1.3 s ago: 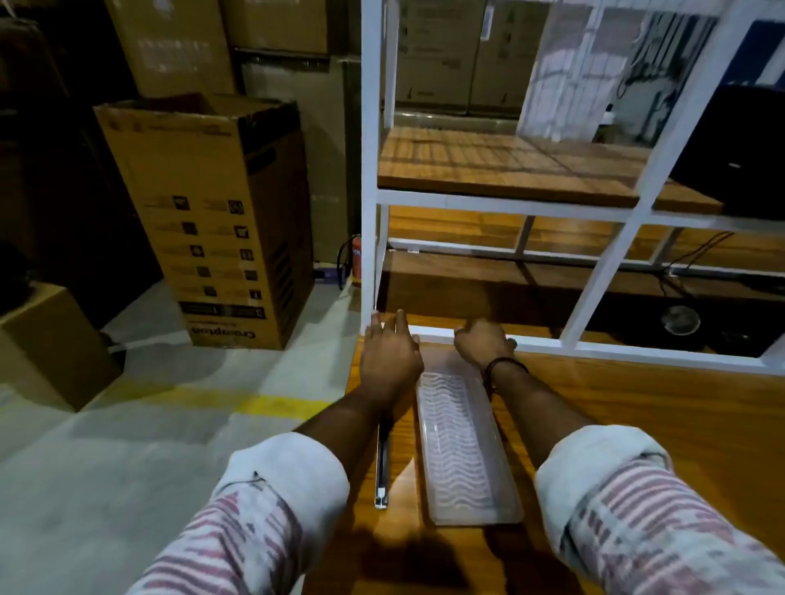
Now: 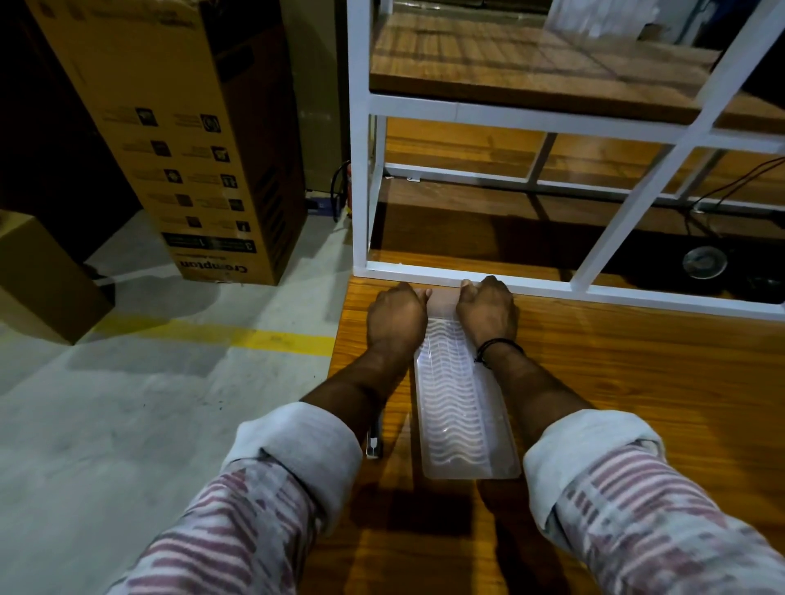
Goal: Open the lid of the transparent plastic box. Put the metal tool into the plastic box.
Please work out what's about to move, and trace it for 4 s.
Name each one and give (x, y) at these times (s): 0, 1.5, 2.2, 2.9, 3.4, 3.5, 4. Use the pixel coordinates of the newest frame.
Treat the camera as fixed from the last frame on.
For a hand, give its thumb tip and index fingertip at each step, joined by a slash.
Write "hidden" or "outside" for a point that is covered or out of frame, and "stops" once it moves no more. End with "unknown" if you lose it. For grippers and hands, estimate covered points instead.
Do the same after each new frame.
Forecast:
transparent plastic lid: (462, 384) (458, 390) (467, 394) (521, 389) (553, 399) (548, 403) (553, 405)
metal utility knife: (373, 436) (373, 436) (373, 436) (373, 436) (385, 407) (382, 407) (384, 398)
left hand: (427, 288)/(409, 298) (447, 412)/(432, 384) (419, 383)/(441, 396) (434, 401)/(431, 382) (402, 405)/(388, 401) (396, 406)/(365, 393) (387, 401)/(361, 398)
right hand: (466, 278)/(482, 285) (473, 394)/(500, 403) (420, 412)/(500, 371) (513, 367)/(503, 392) (583, 430)/(595, 402) (582, 425)/(599, 409) (569, 418)/(575, 388)

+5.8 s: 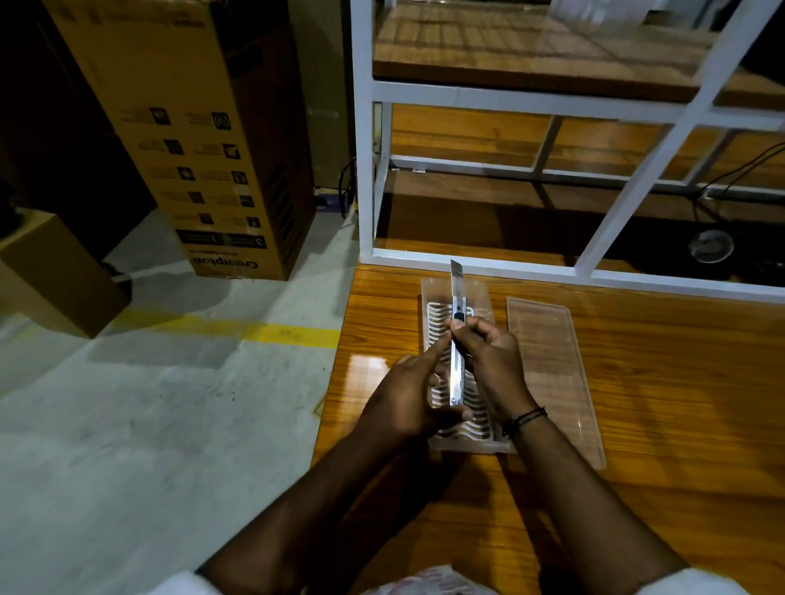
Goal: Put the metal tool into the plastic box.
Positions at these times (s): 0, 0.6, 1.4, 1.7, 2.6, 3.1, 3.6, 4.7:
metal utility knife: (457, 337) (459, 343) (459, 344) (458, 344) (456, 345) (455, 346) (455, 358) (456, 371)
left hand: (474, 414)/(449, 327) (476, 410)/(451, 330) (471, 404)/(447, 338) (467, 402)/(445, 340) (466, 402)/(445, 340) (465, 396)/(443, 339) (446, 388)/(439, 342) (438, 370)/(431, 343)
right hand: (455, 323)/(448, 334) (456, 339)/(448, 332) (454, 360)/(446, 340) (452, 370)/(446, 340) (452, 364)/(443, 348) (449, 368)/(447, 338) (447, 385)/(449, 343) (529, 359)/(539, 336)

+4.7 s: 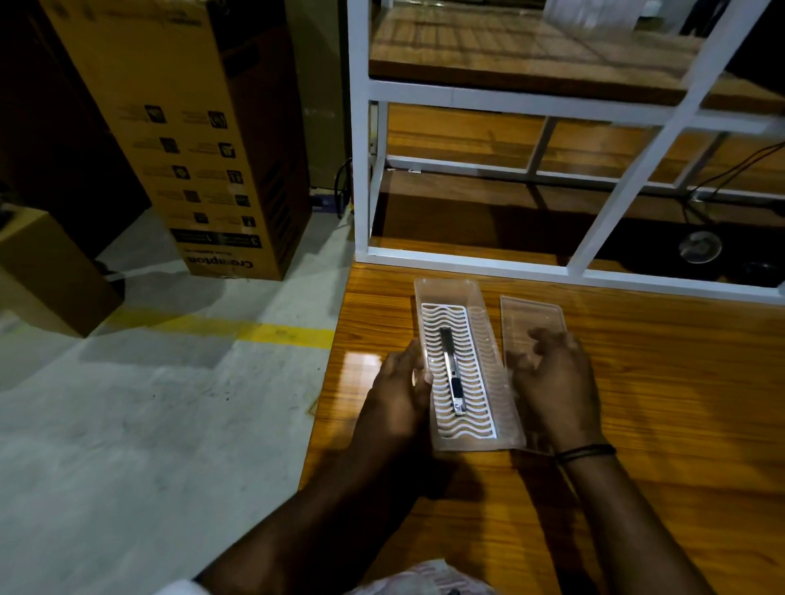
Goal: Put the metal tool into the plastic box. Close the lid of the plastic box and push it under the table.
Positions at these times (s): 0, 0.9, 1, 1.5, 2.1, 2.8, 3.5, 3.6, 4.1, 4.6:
transparent plastic box with white wavy insert: (462, 364) (461, 364) (462, 364) (460, 365) (459, 362) (456, 360) (452, 358) stops
transparent plastic lid: (543, 368) (545, 361) (537, 358) (475, 335) (461, 355) (457, 353) (453, 353) stops
left hand: (432, 366)/(425, 340) (424, 368)/(421, 348) (423, 367)/(420, 348) (421, 367)/(419, 344) (419, 367)/(417, 339) (409, 367)/(419, 351) (419, 420)/(415, 408) (416, 416)/(414, 404) (415, 394)/(410, 395) (417, 344)/(405, 329)
right hand: (521, 355)/(531, 333) (553, 378)/(552, 362) (550, 364)/(544, 338) (445, 366)/(463, 328) (423, 387)/(475, 340) (416, 384)/(469, 342) (484, 408)/(499, 425) (481, 411)/(496, 424) (483, 390)/(492, 415) (484, 342)/(486, 325)

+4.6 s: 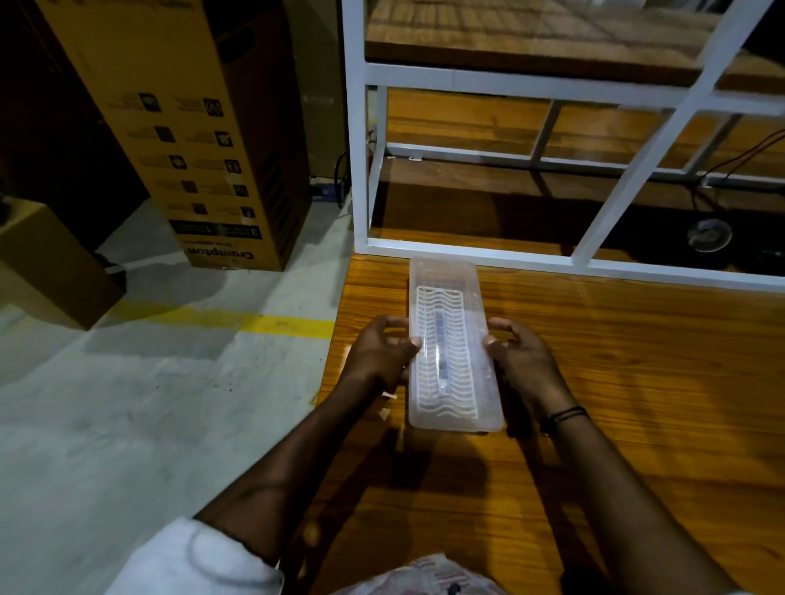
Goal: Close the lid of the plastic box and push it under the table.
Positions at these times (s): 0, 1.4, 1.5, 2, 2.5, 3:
left hand: (418, 338)/(405, 323) (428, 291)/(419, 260) stops
right hand: (485, 335)/(488, 318) (451, 301)/(468, 270) (450, 302)/(468, 268) (443, 319)/(458, 290) stops

